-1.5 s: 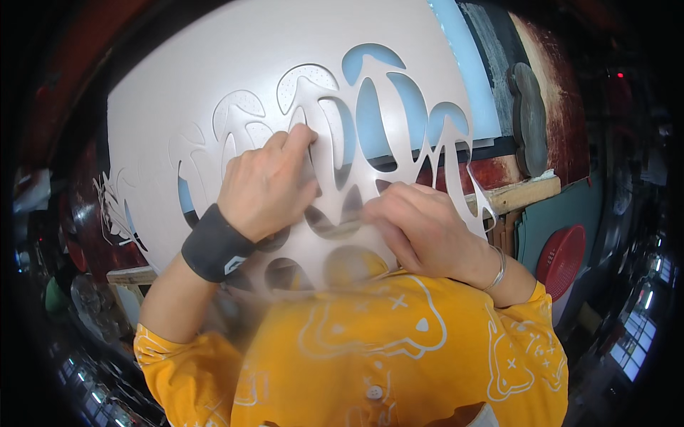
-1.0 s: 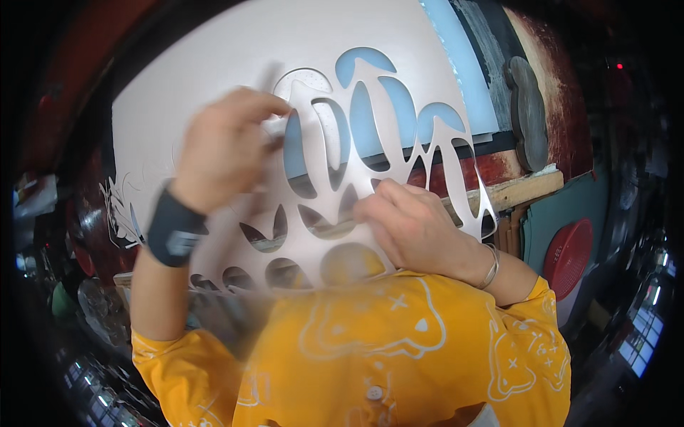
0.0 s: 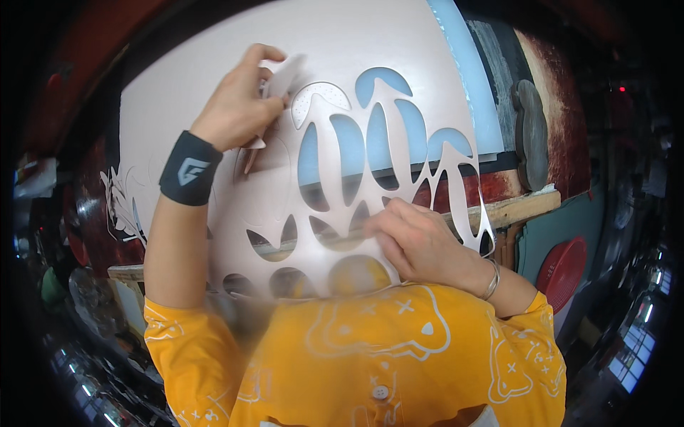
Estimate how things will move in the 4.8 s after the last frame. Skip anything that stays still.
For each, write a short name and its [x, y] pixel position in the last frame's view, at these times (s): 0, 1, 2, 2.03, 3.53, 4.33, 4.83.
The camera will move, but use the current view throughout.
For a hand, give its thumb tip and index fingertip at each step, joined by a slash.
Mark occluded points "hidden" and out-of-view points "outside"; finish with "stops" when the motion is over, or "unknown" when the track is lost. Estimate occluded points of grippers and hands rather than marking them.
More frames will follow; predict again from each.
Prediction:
large pale pink leather sheet: [305, 128] [307, 156] [293, 165] [292, 167] [268, 182] [253, 176] [231, 184]
bunch of pale leather cutouts: [276, 94] [338, 142] [313, 117] [303, 114] [281, 206] [252, 207] [185, 262]
bunch of pale leather cutouts: hidden hidden hidden hidden [345, 218] [288, 218] [279, 239]
left hand: [283, 94]/[279, 67] [344, 159]/[325, 121] [339, 125]/[337, 114] [318, 119]/[320, 106] [281, 215]/[270, 201] [270, 221]/[240, 209] [164, 253]/[164, 239]
right hand: [383, 238]/[371, 232] [427, 231]/[407, 187] [372, 241]/[377, 233] [371, 244]/[373, 234] [318, 225]/[323, 207] [277, 238]/[274, 221] [272, 248]/[268, 234]

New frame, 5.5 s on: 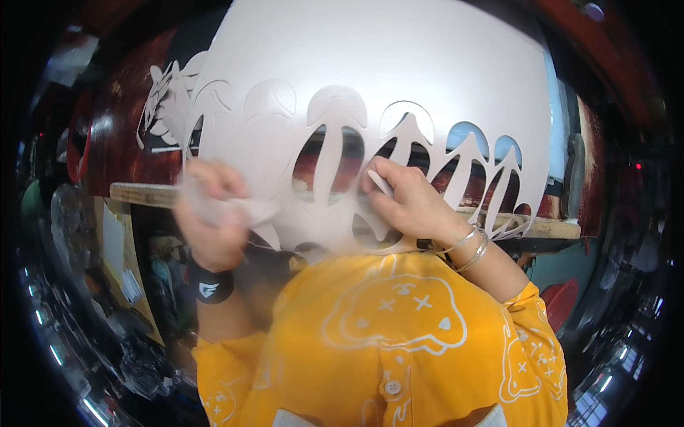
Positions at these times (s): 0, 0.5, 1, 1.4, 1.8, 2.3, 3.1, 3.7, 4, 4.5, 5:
large pale pink leather sheet: [374, 117] [372, 118] [368, 110] [353, 98] [342, 97] [324, 81] [314, 78] [316, 91] [319, 85] [306, 88] [328, 91]
bunch of pale leather cutouts: [227, 207] [321, 223] [210, 197] [166, 73] [160, 84] stops
bunch of pale leather cutouts: [379, 184] [370, 193] [390, 189] [393, 187] [318, 124] [229, 97] [190, 77] [278, 52] [268, 147] [340, 110] [295, 159]
left hand: [256, 206]/[237, 175] [334, 234]/[316, 211] [214, 191]/[211, 167] [172, 68]/[150, 61] [200, 138]/[204, 138] [188, 115]/[205, 105] [214, 126]/[224, 90] [224, 152]/[235, 125] [221, 135]/[228, 117] [204, 169]/[185, 128] [243, 127]/[275, 116]
right hand: [373, 197]/[371, 190] [353, 229]/[353, 215] [377, 196]/[379, 193] [377, 193]/[370, 185] [299, 149]/[297, 124] [212, 134]/[236, 89] [190, 93]/[193, 78] [251, 27]/[256, 38] [267, 160]/[248, 138] [325, 76]/[329, 69] [301, 166]/[277, 149]

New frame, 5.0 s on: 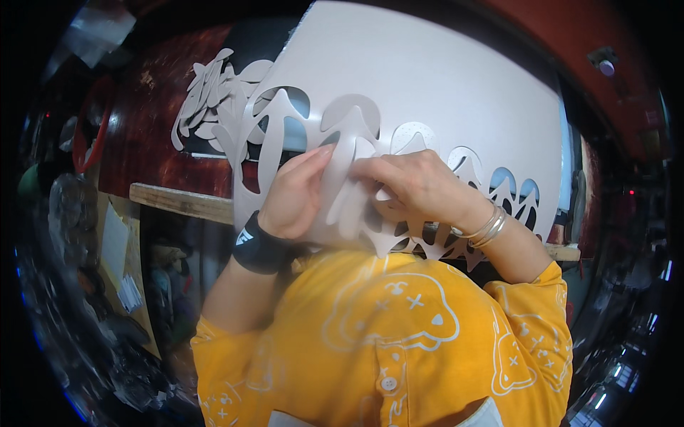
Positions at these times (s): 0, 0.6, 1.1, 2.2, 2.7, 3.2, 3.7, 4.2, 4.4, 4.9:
large pale pink leather sheet: [406, 128] [405, 130] [389, 123] [381, 125] [405, 115] [393, 109] [379, 114] [420, 122] [430, 130] [442, 136]
bunch of pale leather cutouts: [374, 187] [387, 87] [369, 122] [383, 94] [380, 131] [384, 138] [223, 25] [220, 85] stops
small bunch of crescent leather cutouts: hidden hidden hidden hidden hidden hidden hidden [412, 139] [528, 96] [456, 184]
left hand: [326, 149]/[352, 142] [348, 170]/[345, 135] [359, 185]/[361, 140] [393, 231]/[364, 176] [394, 188]/[396, 181] [397, 184]/[397, 189] [403, 183]/[402, 192] [397, 201]/[417, 178] [398, 197]/[414, 171] [406, 224]/[421, 195]
right hand: [378, 194]/[358, 176] [351, 56]/[345, 45] [376, 121]/[364, 111] [386, 100]/[388, 88] [388, 143]/[390, 126] [390, 145]/[396, 127] [231, 56]/[234, 39] [409, 144]/[413, 120] [512, 103]/[503, 107] [459, 193]/[459, 174]

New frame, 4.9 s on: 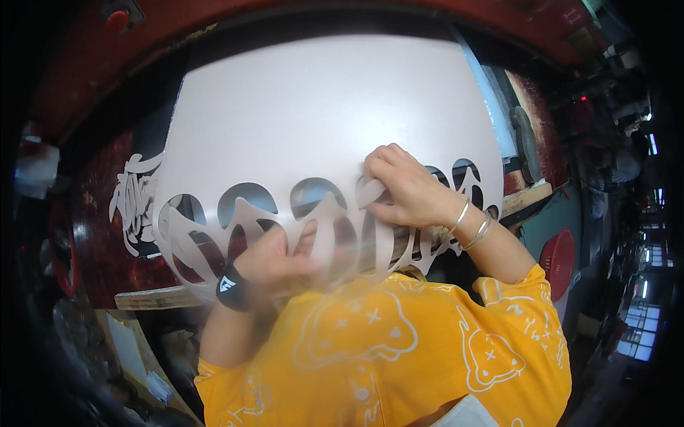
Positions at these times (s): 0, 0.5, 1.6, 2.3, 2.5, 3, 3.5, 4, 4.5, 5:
large pale pink leather sheet: [337, 155] [342, 163] [294, 175] [278, 174] [278, 172] [281, 183] [272, 178] [271, 188] [228, 158] [288, 109]
small bunch of crescent leather cutouts: [371, 192] [365, 182] [395, 101] [330, 170] [326, 175] [147, 208] [143, 218] [143, 218] hidden hidden
left hand: [320, 262]/[336, 221] [311, 243]/[307, 215] [271, 295]/[273, 276] [244, 292]/[210, 299] [245, 284]/[200, 291] [223, 288]/[210, 280] [214, 336]/[201, 324] [141, 418]/[124, 404] [165, 200]/[133, 180] [325, 160]/[328, 133]
right hand: [377, 201]/[370, 182] [376, 195]/[367, 188] [381, 87]/[369, 80] [316, 152]/[310, 150] [313, 155]/[307, 152] [134, 200]/[129, 174] [206, 240]/[195, 231] [209, 215]/[197, 213] [254, 122]/[261, 115] [342, 91]/outside

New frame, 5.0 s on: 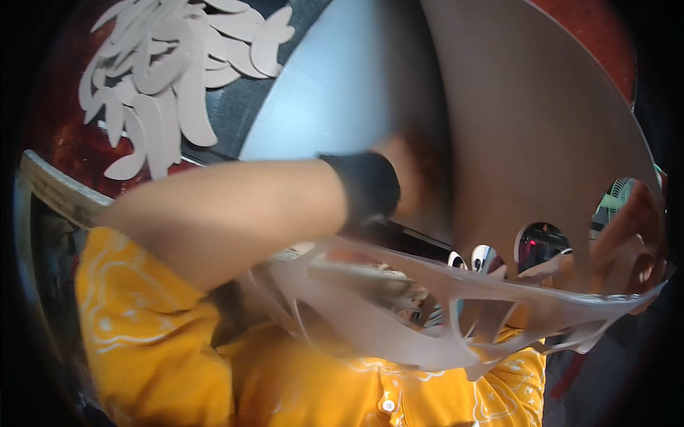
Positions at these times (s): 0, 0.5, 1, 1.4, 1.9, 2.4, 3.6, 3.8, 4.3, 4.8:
large pale pink leather sheet: [524, 181] [534, 183] [446, 244] [383, 198] [516, 192] hidden [441, 191] [435, 180] [446, 206] [438, 190]
dark sole-shaped cutting die: hidden hidden [493, 248] [493, 248] [493, 248] [493, 248] [493, 248] [493, 248] [493, 248] [486, 232]
left hand: [399, 178]/[414, 156] [391, 96]/[384, 74] outside/[335, 29] [251, 84]/[250, 55] outside unknown

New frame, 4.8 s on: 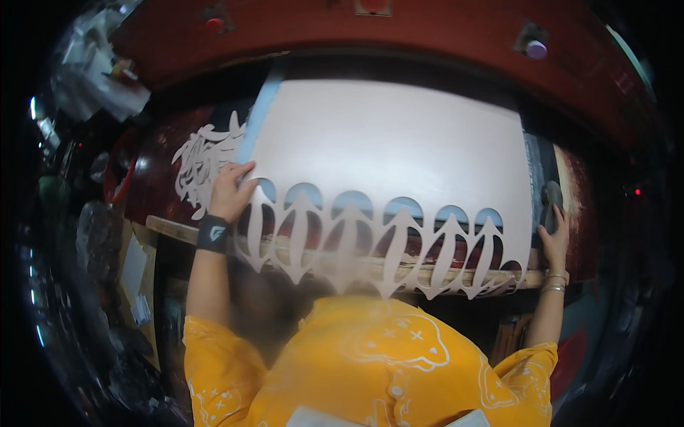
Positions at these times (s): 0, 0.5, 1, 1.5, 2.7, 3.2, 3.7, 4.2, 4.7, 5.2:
large pale pink leather sheet: [385, 176] [348, 167] [340, 163] [340, 163] [340, 163] [363, 189] [343, 215] [348, 231] [344, 227] [348, 183]
dark sole-shaped cutting die: [552, 205] [394, 146] [297, 130] [291, 132] [290, 137] [289, 146] stops
sliding press table with wooden edge: [363, 269] [363, 269] [363, 269] [363, 269] [363, 269] [347, 274] [334, 246] [309, 251] [310, 250] [302, 259]
left hand: [251, 182]/[251, 165] [264, 191]/[264, 179] [264, 190]/[265, 182] [263, 193]/[260, 183] [261, 194]/[259, 183] [260, 242]/[257, 225] [260, 229]/[259, 216] [260, 224]/[260, 213] [262, 222]/[261, 206] [264, 232]/[264, 203]
right hand: [543, 229]/[555, 207] [406, 178]/[407, 140] [290, 153]/[298, 113] [280, 151]/[289, 115] [279, 154]/[294, 116] [370, 188]/[380, 164] [600, 134]/[624, 161] [385, 266]/[393, 242] [366, 277]/[382, 247] [278, 163]/[297, 116]

